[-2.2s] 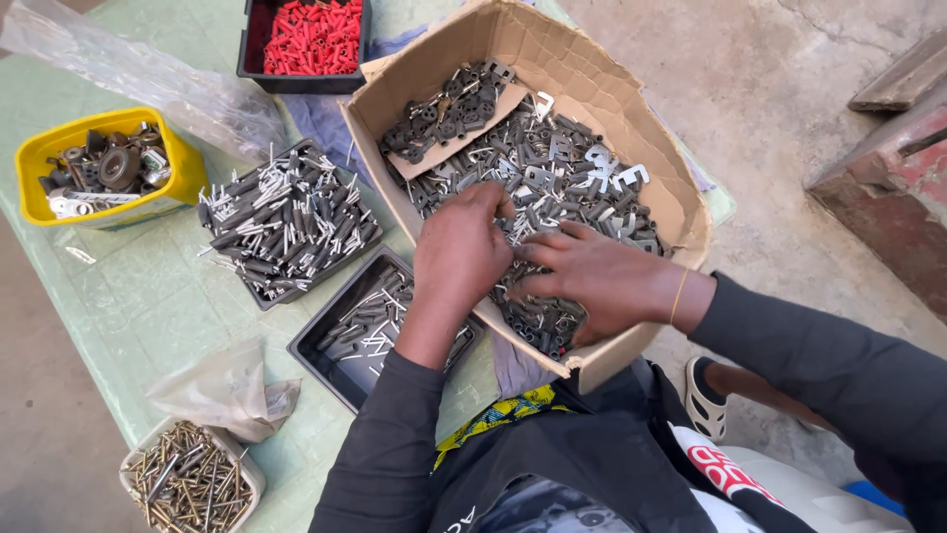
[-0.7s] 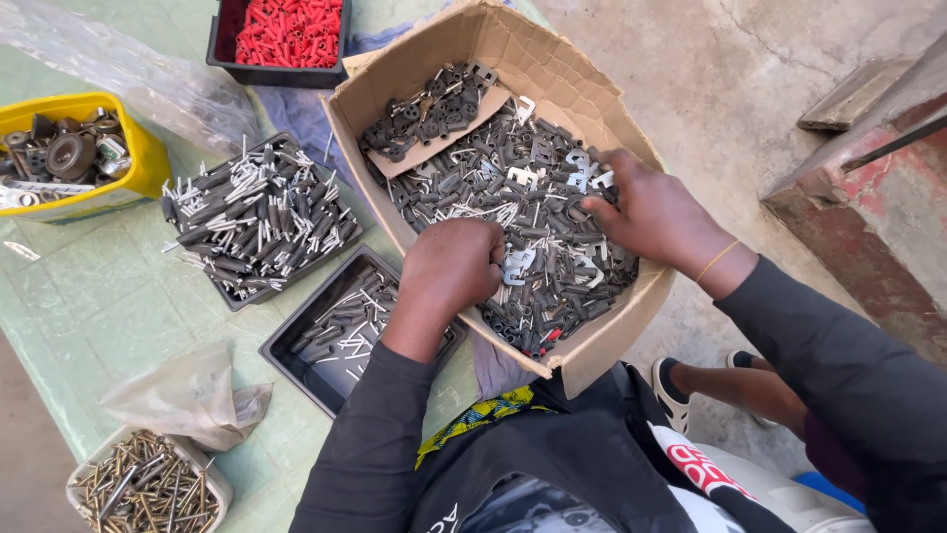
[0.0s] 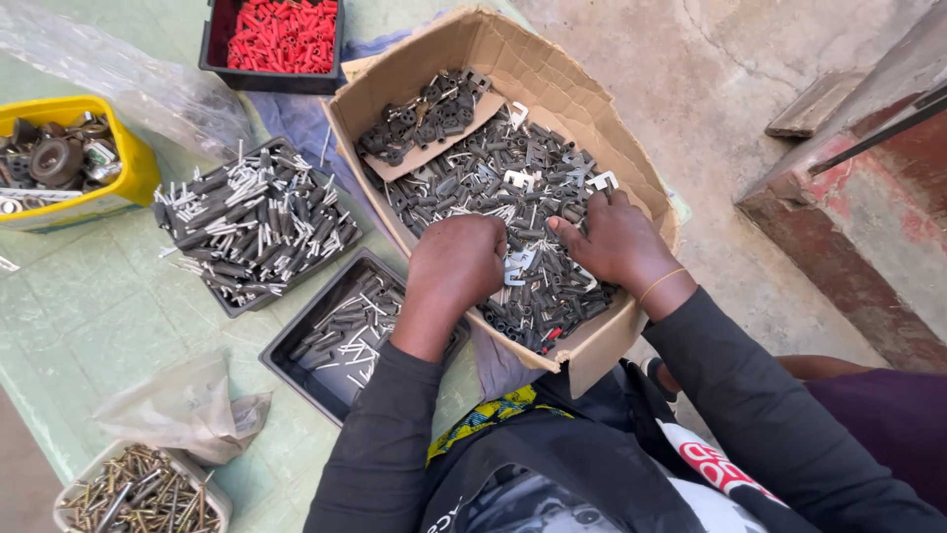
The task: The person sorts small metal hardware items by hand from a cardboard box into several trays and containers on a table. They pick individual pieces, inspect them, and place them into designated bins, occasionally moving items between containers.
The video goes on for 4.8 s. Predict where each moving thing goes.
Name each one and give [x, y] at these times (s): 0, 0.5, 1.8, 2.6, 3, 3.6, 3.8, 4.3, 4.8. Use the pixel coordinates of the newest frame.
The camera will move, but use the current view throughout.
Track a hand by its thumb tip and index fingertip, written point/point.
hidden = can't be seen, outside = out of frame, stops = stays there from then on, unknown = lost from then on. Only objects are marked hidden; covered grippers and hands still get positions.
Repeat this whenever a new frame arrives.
handful of grey wall plugs and metal bits: hidden hidden [552, 278] [502, 257] [479, 172] hidden hidden hidden hidden
left hand: [489, 259]/[494, 264] [488, 235]/[490, 232] [483, 242]/[484, 238] [473, 191]/[461, 162] [458, 171]/[453, 149] [466, 253]/[475, 214] [455, 235]/[460, 211] [478, 260]/[496, 244] [480, 172]/[472, 141]
right hand: [552, 220]/[595, 220] [539, 191]/[555, 206] [586, 275]/[587, 255] [488, 210]/[488, 226] [504, 139]/[498, 132] [565, 257]/[567, 239] [557, 258]/[561, 244] [532, 205]/[537, 191] [509, 179]/[507, 158]

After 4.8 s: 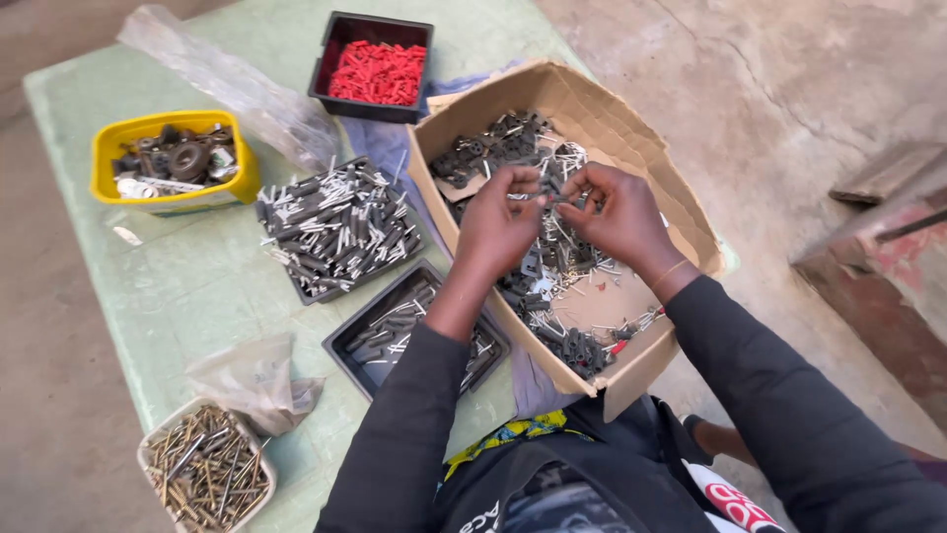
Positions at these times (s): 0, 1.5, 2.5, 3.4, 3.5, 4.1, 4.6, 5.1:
left hand: [538, 202]/[534, 174] [500, 167]/[512, 169] [527, 170]/[531, 175] [536, 180]/[526, 174] [537, 178]/[527, 170] [533, 174]/[521, 164] [533, 179]/[526, 166] [543, 185]/[530, 170]
right hand: [563, 211]/[564, 192] [553, 207]/[553, 202] [565, 189]/[555, 182] [566, 192]/[557, 193] [566, 193]/[558, 193] stops

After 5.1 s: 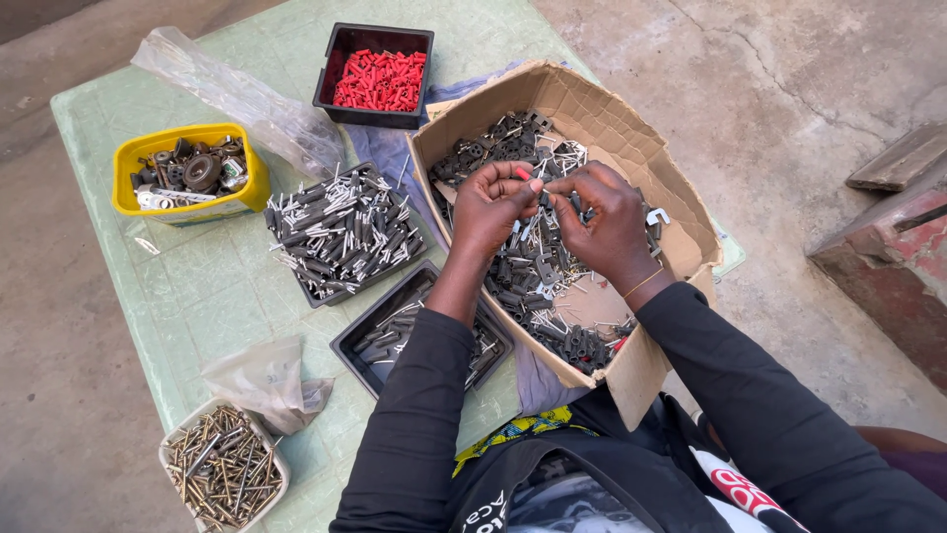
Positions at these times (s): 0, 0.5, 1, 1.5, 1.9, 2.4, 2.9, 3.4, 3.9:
left hand: [541, 183]/[529, 169] [544, 189]/[543, 177] [509, 184]/[511, 174] [538, 186]/[533, 202] [542, 193]/[534, 210] [541, 194]/[536, 210] [545, 194]/[538, 209] [545, 195]/[537, 210] [544, 203]/[537, 213]
right hand: [556, 193]/[548, 191] [553, 187]/[549, 175] [617, 168]/[620, 159] [663, 252]/[658, 253] [668, 268]/[661, 259] [665, 270]/[662, 264] [661, 262]/[660, 270] [655, 257]/[660, 255] [662, 263]/[661, 258]

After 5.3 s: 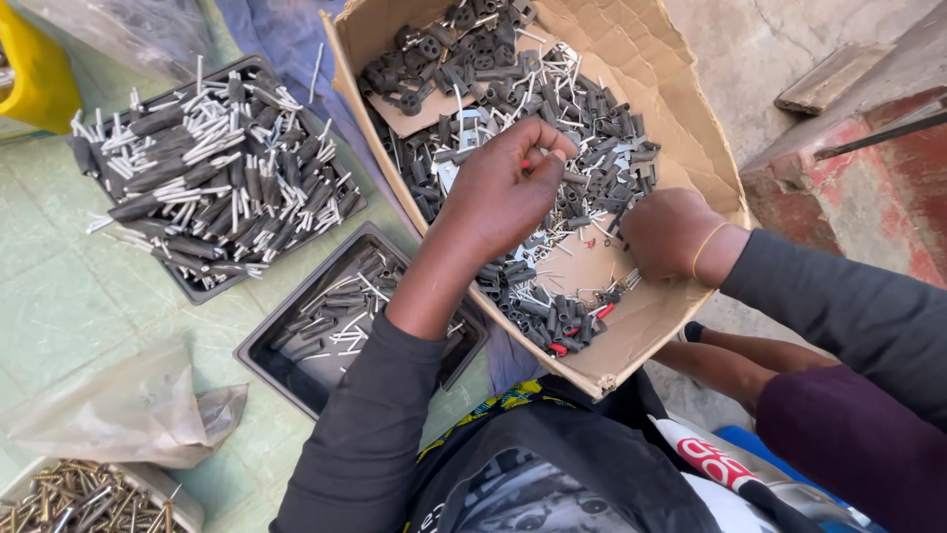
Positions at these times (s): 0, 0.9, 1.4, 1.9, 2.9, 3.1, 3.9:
red wall plug: [527, 164] [522, 167] hidden hidden hidden hidden [560, 187]
red wall plug: [604, 311] [604, 311] [604, 311] [604, 311] [604, 311] [604, 311] [592, 332]
left hand: [552, 161]/[572, 151] [550, 162]/[566, 154] [561, 228]/[560, 227] [562, 191]/[558, 195] [489, 233]/[495, 232] [505, 242]/[502, 235] [570, 147]/[579, 150]
right hand: [651, 257]/[648, 247] [651, 254]/[649, 243] [614, 229]/[602, 241] [610, 299]/[617, 274] [586, 337]/[587, 304] [593, 280]/[601, 264] [602, 339]/[593, 331]

